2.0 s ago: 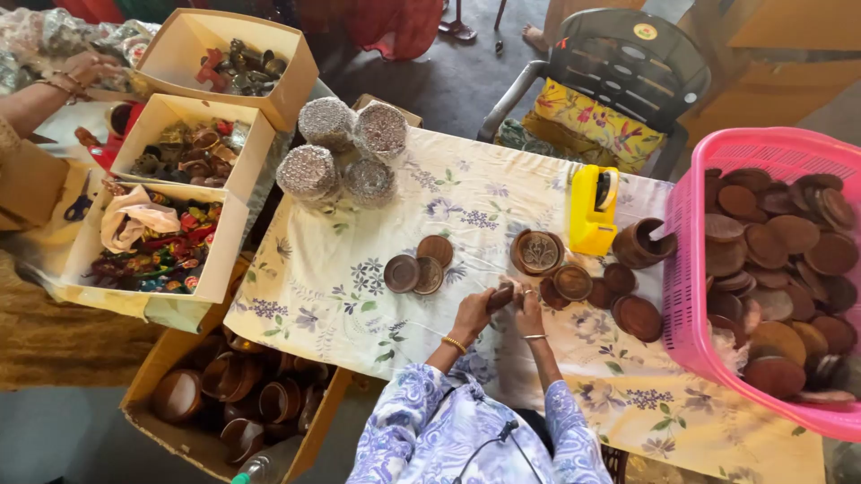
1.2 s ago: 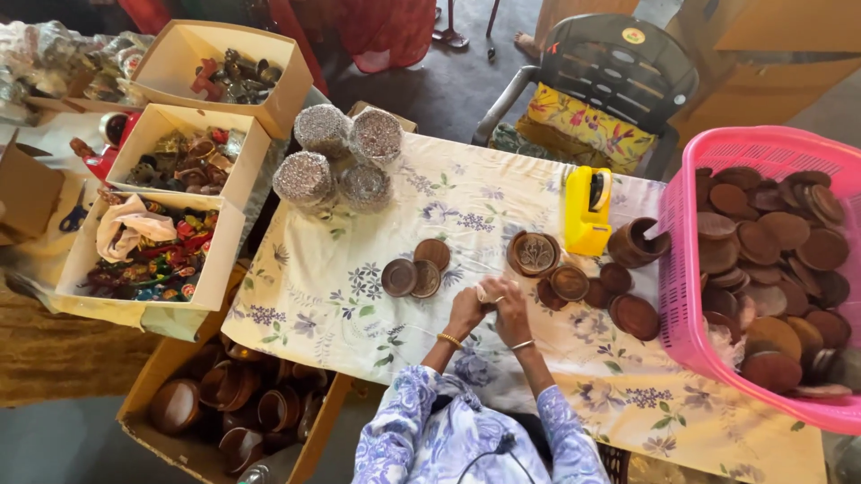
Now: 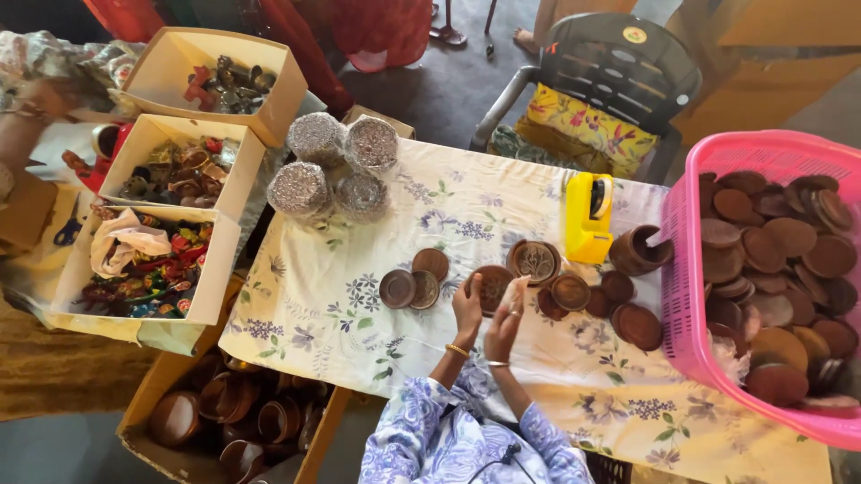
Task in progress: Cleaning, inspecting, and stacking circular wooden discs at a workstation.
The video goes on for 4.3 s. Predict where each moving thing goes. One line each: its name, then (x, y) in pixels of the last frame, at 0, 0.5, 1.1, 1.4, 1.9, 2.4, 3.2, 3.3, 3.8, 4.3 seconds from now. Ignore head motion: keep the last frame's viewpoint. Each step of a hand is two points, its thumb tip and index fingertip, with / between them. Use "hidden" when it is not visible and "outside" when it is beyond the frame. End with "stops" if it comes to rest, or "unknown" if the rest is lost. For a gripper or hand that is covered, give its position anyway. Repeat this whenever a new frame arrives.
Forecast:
round carved wooden disc: (491, 289) (502, 329) (499, 295) (507, 322) (509, 314) (515, 301) (505, 279) (505, 287) (499, 301) (499, 309)
small white wiping cloth: (519, 286) (500, 298) (526, 282) (511, 298) (519, 298) (534, 287) (524, 285) (529, 277) (505, 282) (505, 288)
left hand: (477, 274)/(479, 276) (494, 294)/(502, 311) (496, 285)/(493, 280) (497, 287)/(505, 309) (511, 302)/(516, 302) (515, 300)/(518, 303) (502, 279)/(500, 282) (502, 284)/(502, 293) (481, 280)/(488, 296) (489, 285)/(500, 295)
right hand: (505, 301)/(521, 281) (515, 293)/(499, 294) (520, 294)/(526, 276) (529, 290)/(509, 294) (528, 303)/(516, 292) (536, 286)/(533, 274) (520, 291)/(525, 276) (525, 287)/(525, 270) (508, 282)/(500, 270) (514, 284)/(504, 281)

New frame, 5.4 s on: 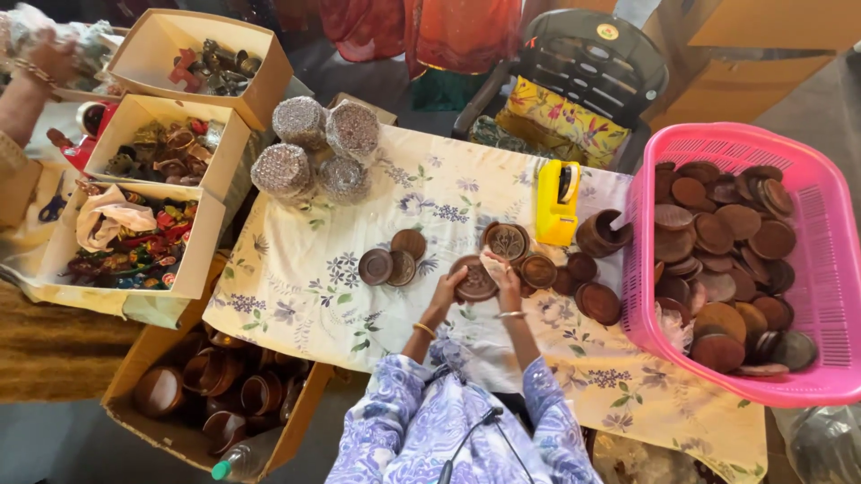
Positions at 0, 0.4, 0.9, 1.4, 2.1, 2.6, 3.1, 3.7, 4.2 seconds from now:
round carved wooden disc: (474, 278) (472, 275) (468, 273) (478, 282) (471, 271) (489, 314) (467, 275) (460, 263) (469, 266)
small white wiping cloth: (492, 266) (496, 266) (494, 267) (499, 270) (491, 279) (495, 286) (482, 269) (464, 275) (449, 280)
left hand: (465, 267)/(472, 280) (467, 270)/(474, 274) (464, 268)/(472, 273) (465, 266)/(473, 274) (465, 268)/(470, 274) (485, 283)/(496, 281) (464, 267)/(462, 254) (438, 254)/(473, 249) (447, 261)/(470, 257)
right hand: (493, 269)/(488, 252) (492, 273)/(495, 256) (489, 274)/(493, 257) (498, 268)/(498, 256) (484, 283)/(493, 269) (492, 290)/(477, 282) (474, 289)/(484, 267) (460, 290)/(460, 263) (458, 286)/(450, 262)

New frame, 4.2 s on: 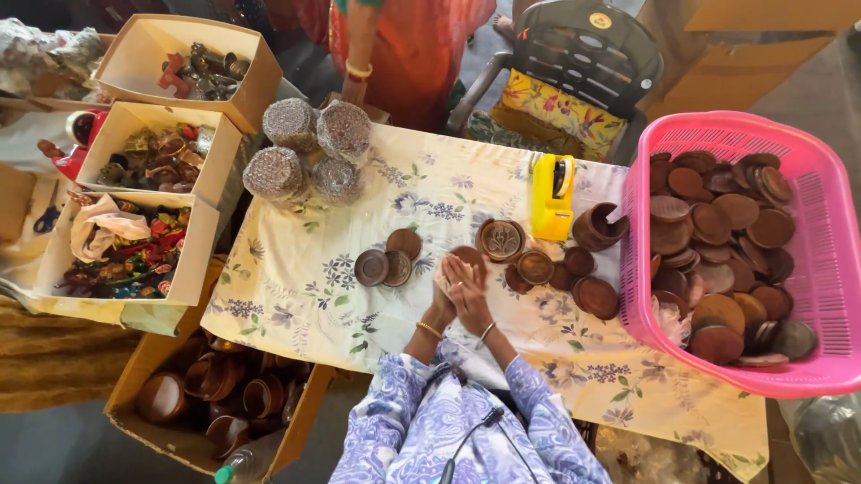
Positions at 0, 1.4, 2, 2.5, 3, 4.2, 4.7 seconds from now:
round carved wooden disc: (464, 263) (474, 277) (458, 272) (477, 301) (477, 255) (473, 264) (459, 298)
small white wiping cloth: (444, 278) (497, 258) (469, 269) (482, 275) (492, 267) (491, 277) (475, 295)
left hand: (442, 259)/(465, 255) (458, 262)/(474, 266) (449, 265)/(467, 263) (461, 265)/(480, 276) (471, 271)/(470, 264) (460, 271)/(464, 268) (446, 270)/(446, 268)
right hand: (454, 283)/(445, 260) (506, 267)/(499, 247) (467, 275)/(475, 255) (482, 273)/(473, 267) (477, 277)/(500, 254) (476, 277)/(504, 264) (465, 292)/(463, 298)

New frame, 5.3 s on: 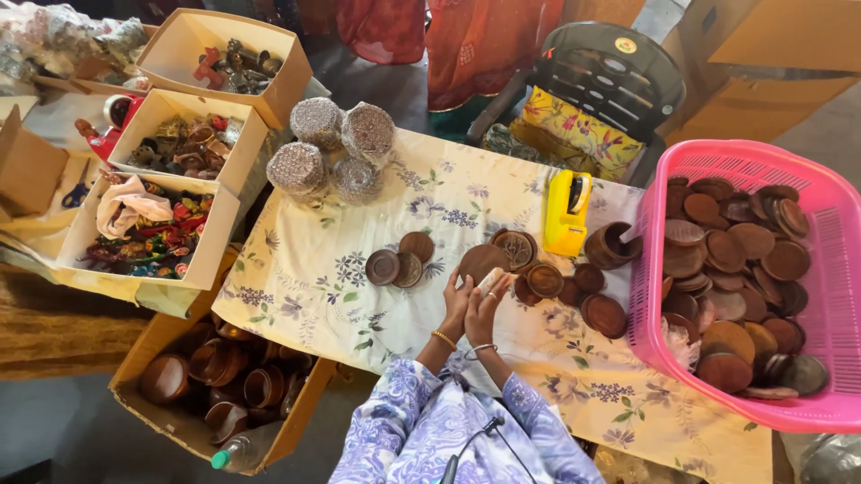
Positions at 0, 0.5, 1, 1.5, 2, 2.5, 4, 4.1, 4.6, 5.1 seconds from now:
round carved wooden disc: (483, 266) (490, 301) (473, 273) (482, 288) (485, 291) (465, 268) (480, 269) (498, 285) (489, 286) (483, 298)
small white wiping cloth: (491, 280) (504, 281) (485, 284) (502, 275) (511, 271) (480, 280) hidden hidden hidden hidden
left hand: (470, 274)/(464, 262) (480, 283)/(479, 273) (469, 272)/(455, 258) (475, 276)/(462, 264) (486, 284)/(484, 270) (455, 265)/(444, 259) (446, 266)/(473, 271) (457, 267)/(491, 269) (462, 273)/(486, 279) (470, 273)/(495, 275)
right hand: (476, 287)/(508, 275) (501, 281)/(497, 274) (469, 291)/(499, 275) (502, 278)/(495, 266) (518, 279)/(530, 261) (468, 291)/(494, 271) (471, 294)/(469, 267) (471, 291)/(462, 271) (471, 296)/(469, 275) (488, 278)/(491, 255)

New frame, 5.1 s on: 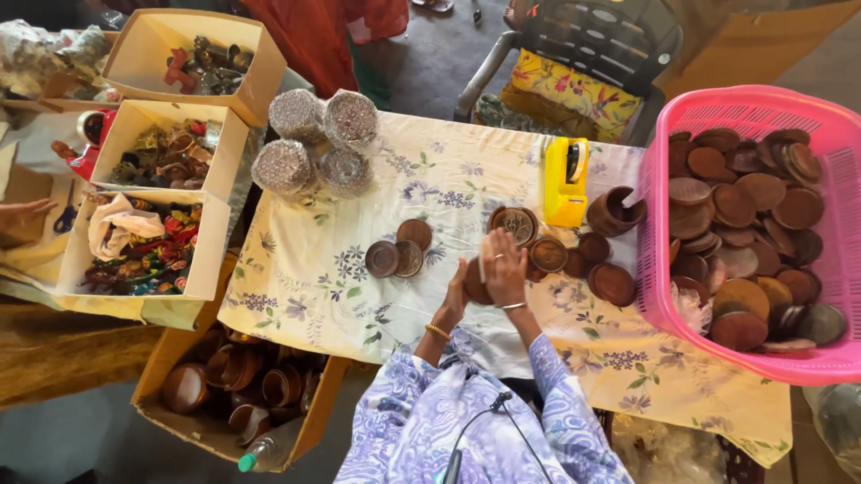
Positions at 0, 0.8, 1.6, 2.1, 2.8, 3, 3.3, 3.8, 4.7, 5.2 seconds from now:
round carved wooden disc: (478, 281) (474, 264) (473, 274) (479, 285) (487, 298) (482, 271) (483, 283) (482, 286) (489, 308) (464, 278)
small white wiping cloth: hidden (488, 265) (485, 264) (484, 264) (499, 279) (501, 271) hidden hidden (500, 291) (470, 278)
left hand: (461, 257)/(488, 257) (460, 259)/(467, 254) (459, 260)/(479, 268) (462, 260)/(463, 284) (476, 269)/(491, 275) (457, 261)/(479, 259) (459, 262)/(492, 269) (459, 266)/(482, 265) (489, 288)/(493, 290) (457, 264)/(452, 259)
right hand: (480, 261)/(480, 237) (490, 259)/(492, 243) (477, 260)/(485, 234) (485, 255)/(488, 263) (494, 268)/(484, 269) (499, 264)/(507, 252) (471, 274)/(488, 244) (468, 279)/(480, 249) (499, 274)/(494, 281) (474, 280)/(490, 260)

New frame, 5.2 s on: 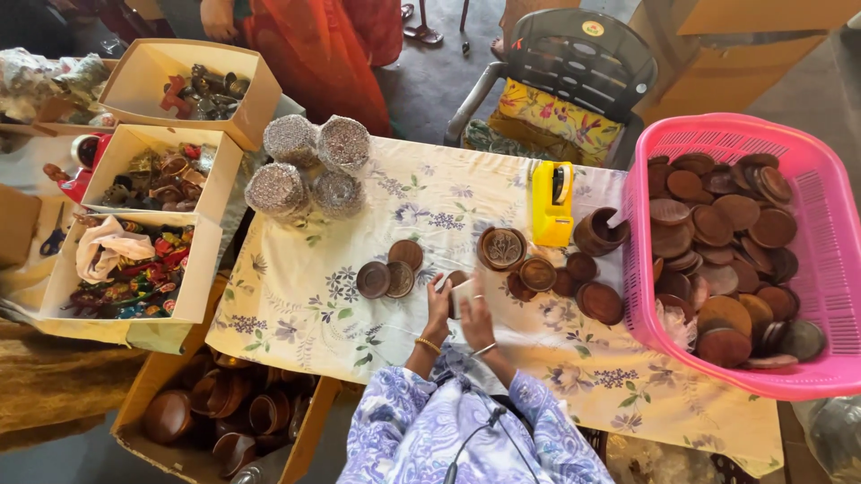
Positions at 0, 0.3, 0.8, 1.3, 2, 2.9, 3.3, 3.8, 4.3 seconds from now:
round carved wooden disc: (456, 292) (458, 300) (455, 290) (456, 291) (458, 298) (487, 291) (476, 285) (477, 295) (475, 280)
small white wiping cloth: (461, 290) (457, 279) (465, 285) (462, 286) (442, 288) (479, 285) (492, 284) (478, 280) (486, 299)
left hand: (449, 278)/(444, 273) (451, 277)/(476, 266) (436, 275)/(467, 271) (438, 273)/(472, 270) (440, 277)/(469, 270) (445, 274)/(472, 264) (461, 271)/(463, 293) (480, 301)/(477, 298) (473, 279)/(469, 275)
right hand: (465, 292)/(481, 272) (457, 289)/(468, 260) (466, 283)/(466, 271) (463, 286)/(462, 277) (439, 302)/(447, 271) (455, 289)/(452, 264) (496, 274)/(489, 277) (485, 290)/(474, 273) (488, 293)/(482, 292)

